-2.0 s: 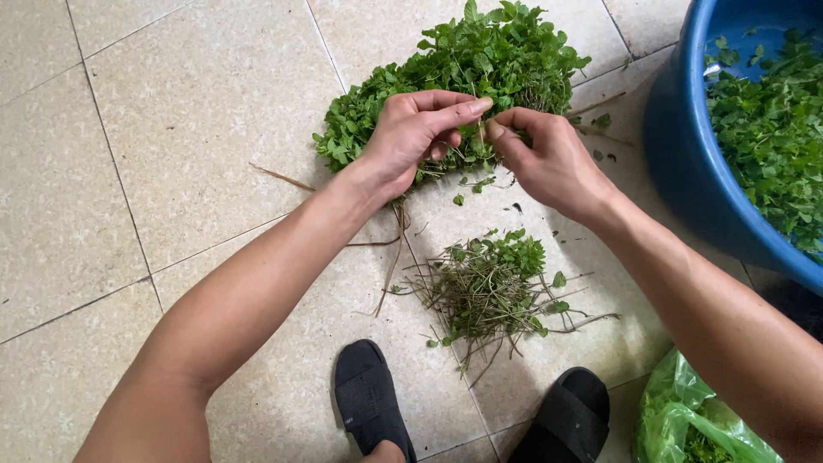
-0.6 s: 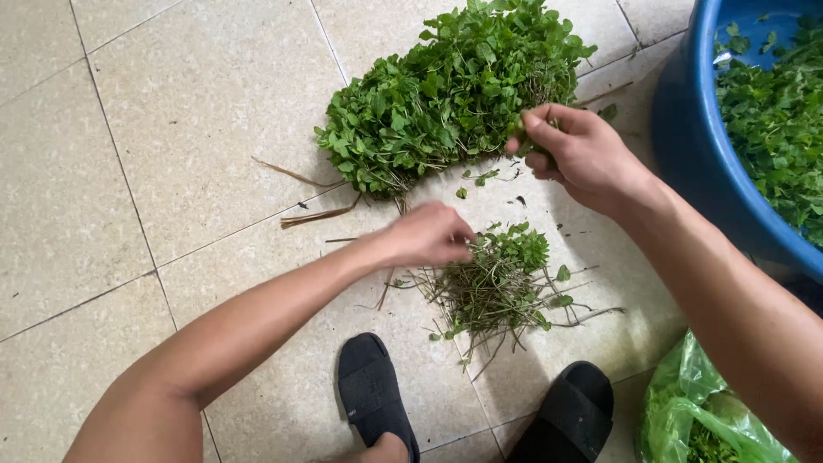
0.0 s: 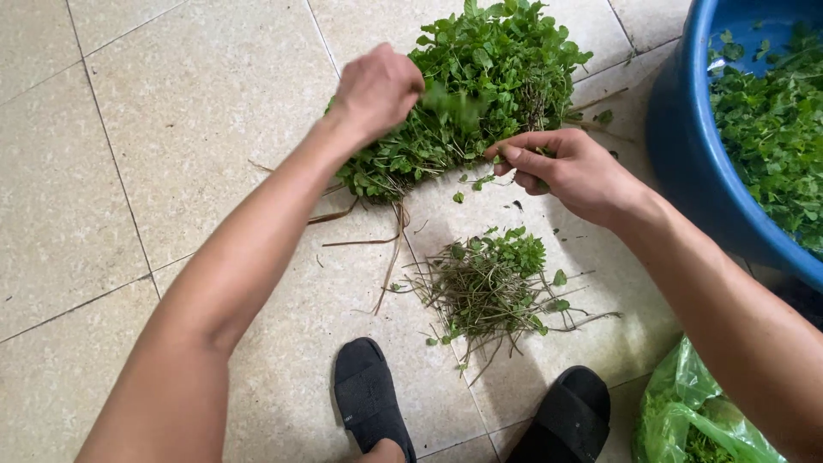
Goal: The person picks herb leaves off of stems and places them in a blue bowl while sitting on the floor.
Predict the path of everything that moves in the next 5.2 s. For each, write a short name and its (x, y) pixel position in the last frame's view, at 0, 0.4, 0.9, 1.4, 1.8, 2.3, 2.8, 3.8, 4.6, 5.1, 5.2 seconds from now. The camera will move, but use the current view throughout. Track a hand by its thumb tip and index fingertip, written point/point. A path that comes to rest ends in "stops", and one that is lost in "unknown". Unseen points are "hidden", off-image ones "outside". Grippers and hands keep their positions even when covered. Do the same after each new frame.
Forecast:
long-stemmed herb sprig: (446, 103) (464, 102) (556, 115) (600, 147) (605, 83) (535, 77) (532, 77) (524, 102) hidden hidden hidden
handful of picked herb leaves: (538, 157) (533, 154) (582, 95) outside hidden hidden hidden hidden hidden hidden hidden
handful of picked herb leaves: hidden hidden hidden hidden hidden hidden hidden hidden (582, 136) (587, 156) (587, 160)
left hand: (407, 92)/(412, 95) (441, 105)/(442, 100) (523, 132)/(529, 106) (592, 151)/(600, 145) (608, 81)/(600, 91) (531, 70)/(542, 73) (533, 74)/(529, 72) (525, 83)/(523, 75) (524, 150)/(524, 149) (452, 149)/(458, 158) (450, 152)/(456, 157)
right hand: (508, 151)/(488, 156) (507, 127)/(487, 116) (549, 109)/(534, 97) outside outside (555, 93)/(522, 101) (553, 99)/(540, 110) (534, 117)/(530, 120) (586, 104)/(569, 121) (577, 121)/(562, 136) (573, 124)/(558, 138)

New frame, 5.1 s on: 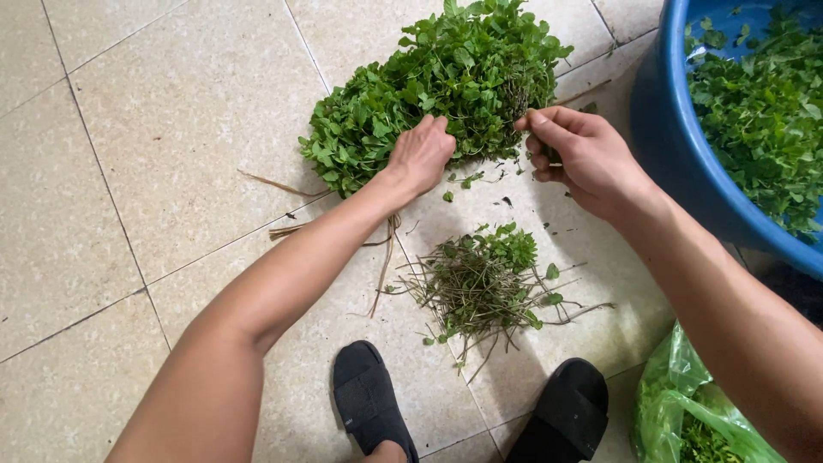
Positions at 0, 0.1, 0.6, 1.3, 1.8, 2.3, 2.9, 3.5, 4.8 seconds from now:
herb sprig: hidden hidden (449, 134) (494, 135) hidden hidden hidden hidden hidden
herb sprig: hidden hidden hidden hidden hidden (432, 105) (461, 119) (471, 124) (469, 110)
handful of picked herb leaves: (548, 149) (548, 153) hidden hidden hidden hidden hidden hidden (491, 150)
left hand: (425, 148)/(432, 156) (422, 151)/(430, 155) (446, 88)/(440, 92) (476, 129)/(477, 125) (423, 150)/(433, 157) (432, 72)/(428, 72) (447, 74)/(447, 78) (467, 92)/(462, 80) (445, 70)/(440, 70)
right hand: (535, 115)/(522, 130) (531, 118)/(518, 133) (504, 131)/(483, 139) (504, 113)/(492, 134) (523, 124)/(506, 137) (510, 134)/(493, 146) (461, 126)/(456, 130) (488, 111)/(484, 127) (477, 117)/(466, 141)

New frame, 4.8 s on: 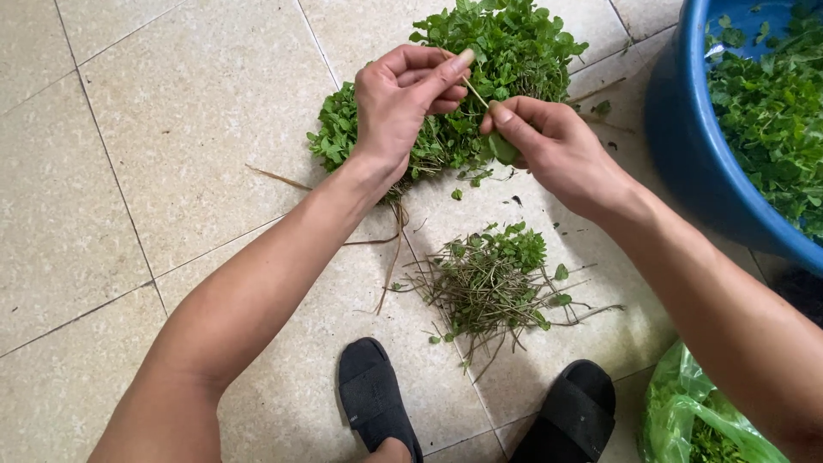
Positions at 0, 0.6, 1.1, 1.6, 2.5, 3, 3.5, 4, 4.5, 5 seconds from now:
herb sprig: hidden hidden (417, 101) (463, 119) (485, 135) (448, 124) (469, 117) (478, 112) (467, 122) (478, 133)
handful of picked herb leaves: (507, 147) (556, 152) hidden hidden hidden hidden hidden hidden hidden hidden
left hand: (463, 64)/(457, 63) (435, 162)/(434, 153) (404, 37)/(401, 44) (468, 67)/(461, 66) (472, 135)/(469, 133) (451, 122)/(445, 122) (464, 96)/(466, 109) (468, 91)/(469, 87) (462, 95)/(455, 90) (461, 86)/(460, 70)
right hand: (494, 113)/(481, 137) (548, 110)/(539, 128) (526, 124)/(509, 138) (476, 107)/(473, 110) (498, 127)/(503, 122) (547, 103)/(548, 131) (479, 116)/(467, 140) (485, 114)/(485, 135) (469, 121)/(474, 122) (501, 95)/(500, 120)

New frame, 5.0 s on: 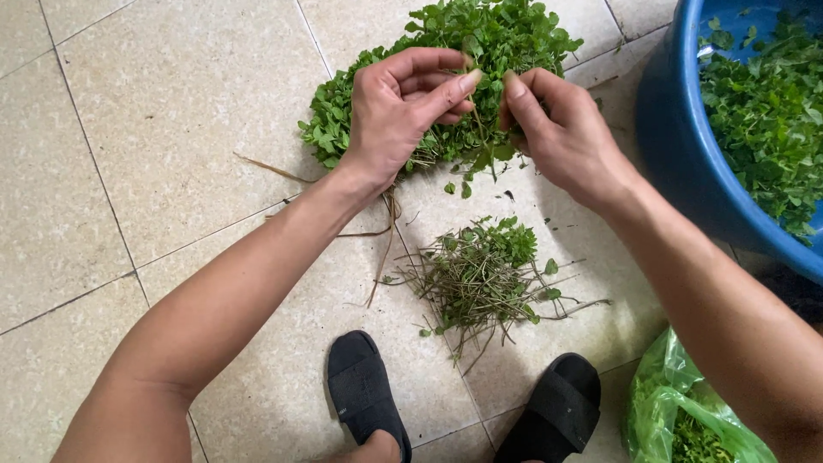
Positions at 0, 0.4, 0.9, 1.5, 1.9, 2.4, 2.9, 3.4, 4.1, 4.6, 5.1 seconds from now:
herb sprig: (481, 126) (475, 86) hidden hidden hidden hidden hidden hidden hidden hidden hidden
small herb sprig: hidden hidden hidden (460, 180) (479, 110) (464, 98) (495, 96) (511, 119) (488, 142) (454, 133) (495, 100)
handful of picked herb leaves: hidden hidden hidden (500, 169) (510, 184) (784, 78) hidden hidden hidden hidden hidden
left hand: (466, 78)/(464, 62) (447, 60)/(450, 61) (459, 272)/(452, 253) (459, 183)/(457, 181) (482, 120)/(479, 130) (466, 106)/(462, 117) (477, 102)/(469, 129) (496, 132)/(495, 130) (473, 150)/(473, 143) (449, 133)/(449, 121) (491, 117)/(497, 100)
right hand: (506, 88)/(502, 114) (502, 108)/(492, 127) (486, 162)/(486, 157) (477, 178)/(481, 183) (483, 197)/(480, 195) (762, 92)/(796, 68) (507, 113)/(508, 96) (515, 114)/(513, 94) (499, 143)/(496, 145) (543, 113)/(525, 129) (488, 114)/(478, 127)

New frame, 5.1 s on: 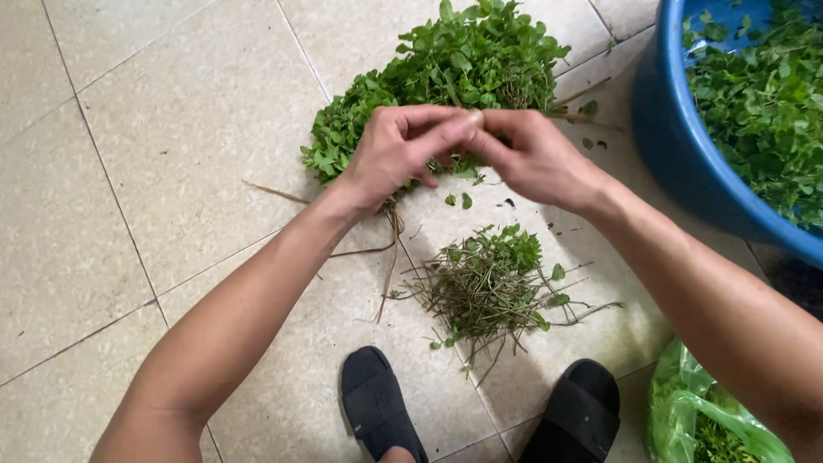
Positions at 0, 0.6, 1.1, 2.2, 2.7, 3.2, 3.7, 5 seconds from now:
large bunch of leafy herbs: (437, 90) (437, 90) (437, 90) (441, 51) (442, 36) (445, 48) (437, 61) (437, 61)
left hand: (467, 135)/(474, 117) (484, 277)/(466, 286) (362, 203)/(410, 167) (429, 149)/(476, 96) (429, 115)/(475, 48) (466, 160)/(465, 112) (462, 149)/(450, 147) (448, 135)/(451, 116)
right hand: (464, 132)/(459, 144) (499, 164)/(494, 181) (513, 166)/(507, 182) (542, 30)/(528, 22) (540, 60)/(530, 53) (541, 166)/(535, 164) (522, 158)/(515, 156) (455, 111)/(455, 124)

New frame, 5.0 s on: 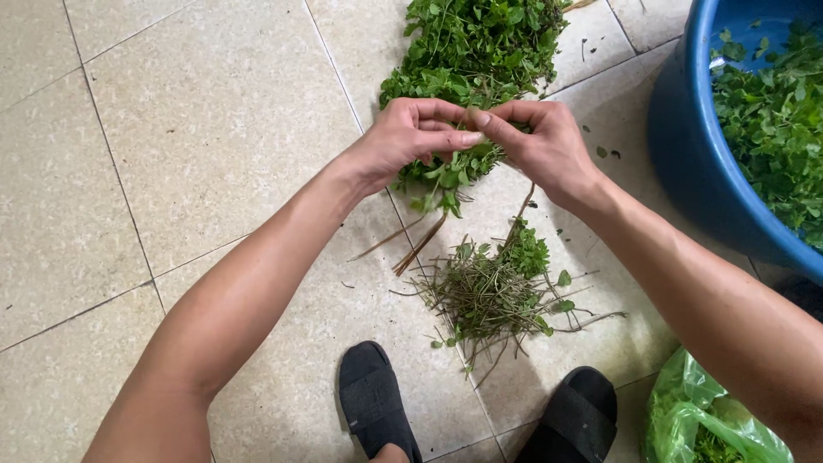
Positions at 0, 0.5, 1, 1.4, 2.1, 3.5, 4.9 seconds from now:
branching herb sprig: (450, 167) (455, 163) (462, 156) (459, 161) (473, 151) (476, 146) (489, 138)
left hand: (470, 141)/(473, 121) (460, 121)/(472, 107) (474, 110)/(474, 120) (486, 120)/(486, 122) (483, 106)/(484, 97) (481, 115)/(482, 104) (481, 105)/(473, 98)
right hand: (479, 117)/(476, 130) (480, 142)/(474, 128) (488, 134)/(488, 146) (486, 138)/(473, 151) (494, 129)/(475, 149) (493, 135)/(496, 154) (513, 122)/(499, 131)

